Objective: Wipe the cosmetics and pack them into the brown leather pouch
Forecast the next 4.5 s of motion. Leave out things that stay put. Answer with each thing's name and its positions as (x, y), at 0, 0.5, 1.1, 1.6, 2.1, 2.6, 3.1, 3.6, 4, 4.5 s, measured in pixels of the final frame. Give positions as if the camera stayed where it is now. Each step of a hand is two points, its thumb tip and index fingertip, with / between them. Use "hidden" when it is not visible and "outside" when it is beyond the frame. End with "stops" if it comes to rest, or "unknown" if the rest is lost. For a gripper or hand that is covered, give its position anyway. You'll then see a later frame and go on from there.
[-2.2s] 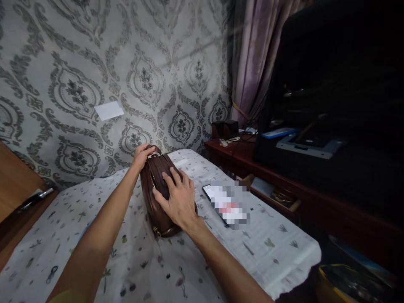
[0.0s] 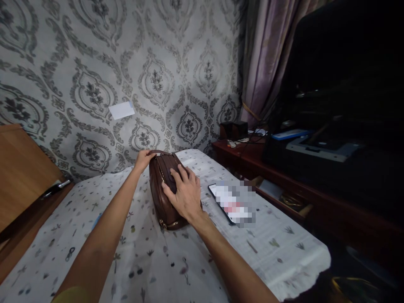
left hand: (157, 151)/(155, 150) (155, 151)/(152, 151) (161, 150)/(160, 154) (173, 150)/(168, 155) (175, 152)/(169, 157) (157, 156)/(155, 158) (154, 158)/(155, 159) (157, 157)/(154, 164) (159, 156)/(162, 156) (164, 155)/(166, 154)

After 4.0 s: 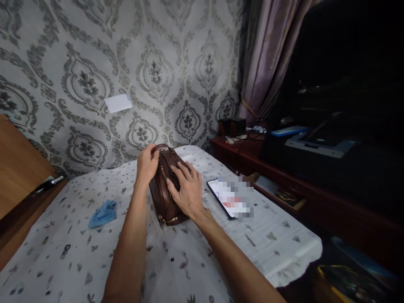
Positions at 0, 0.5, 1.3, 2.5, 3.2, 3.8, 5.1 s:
left hand: (158, 151)/(161, 151) (164, 150)/(166, 149) (171, 155)/(171, 157) (158, 158)/(155, 162) (162, 160)/(160, 164) (177, 156)/(177, 159) (178, 152)/(176, 160)
right hand: (169, 178)/(170, 166) (169, 180)/(170, 167) (169, 179)/(170, 168) (171, 183)/(175, 170) (172, 183)/(176, 169) (173, 183)/(183, 167) (192, 173)/(191, 164)

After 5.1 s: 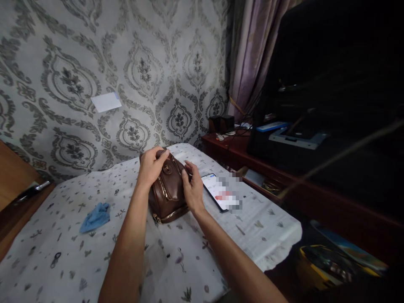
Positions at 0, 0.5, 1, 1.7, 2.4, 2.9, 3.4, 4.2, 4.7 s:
right hand: (184, 171)/(183, 162) (184, 169)/(183, 164) (168, 176)/(184, 160) (170, 175)/(184, 161) (171, 184)/(186, 163) (172, 184)/(188, 167) (173, 186)/(174, 180) (173, 187)/(176, 178) (187, 176)/(185, 176)

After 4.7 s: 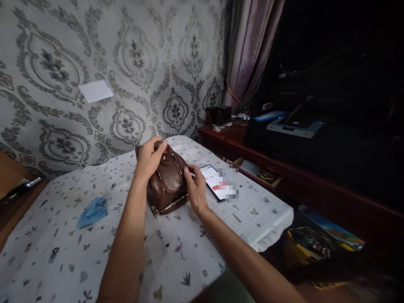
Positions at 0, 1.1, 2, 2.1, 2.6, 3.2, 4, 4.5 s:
left hand: (167, 141)/(165, 149) (153, 150)/(147, 154) (147, 151)/(146, 155) (147, 152)/(147, 156) (153, 156)/(149, 162) (151, 158)/(151, 159) (156, 183)/(161, 174) (155, 184)/(162, 173)
right hand: (186, 168)/(182, 168) (162, 182)/(155, 169) (160, 184)/(155, 172) (159, 185)/(155, 173) (159, 184)/(155, 173) (155, 161)/(152, 153) (142, 156)/(152, 161) (146, 154)/(157, 164)

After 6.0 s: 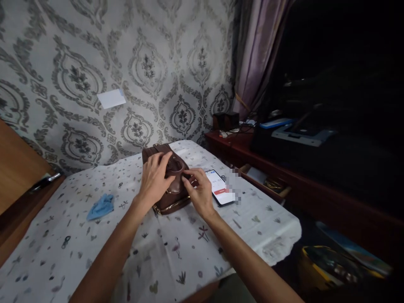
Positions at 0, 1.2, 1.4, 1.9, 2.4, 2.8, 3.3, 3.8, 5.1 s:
brown leather pouch: (167, 178) (169, 177) (169, 177) (168, 177) (168, 177) (167, 177) (168, 178) (157, 180) (162, 175)
left hand: (171, 171)/(172, 153) (172, 155)/(171, 161) (173, 155)/(171, 162) (176, 158)/(174, 165) (176, 158)/(175, 164) (180, 163)/(180, 168) (161, 166)/(163, 156) (161, 192)/(166, 179) (162, 199)/(168, 192)
right hand: (184, 177)/(182, 173) (180, 181)/(189, 168) (180, 180)/(189, 168) (180, 181)/(189, 166) (181, 182)/(181, 168) (181, 183)/(181, 167) (178, 186)/(174, 179) (162, 170)/(159, 161) (159, 172)/(159, 176)

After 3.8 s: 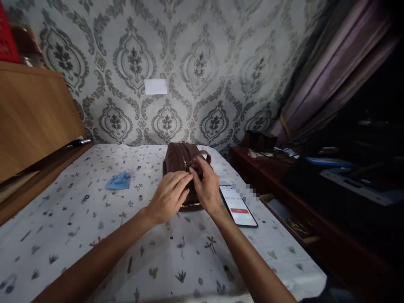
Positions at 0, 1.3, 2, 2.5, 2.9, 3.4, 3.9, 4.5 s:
brown leather pouch: (184, 175) (189, 172) (190, 171) (194, 172) (192, 174) stops
left hand: (186, 188)/(196, 178) (181, 195)/(189, 190) (180, 194)/(189, 189) (181, 195)/(195, 187) (181, 194)/(192, 186) (180, 194)/(192, 185) (205, 172)/(208, 172) (206, 167)/(204, 169)
right hand: (191, 168)/(190, 158) (187, 169)/(185, 172) (191, 178)/(189, 181) (192, 174)/(189, 173) (197, 170)/(193, 177) (200, 172)/(196, 173) (205, 174)/(216, 164) (194, 184)/(211, 163)

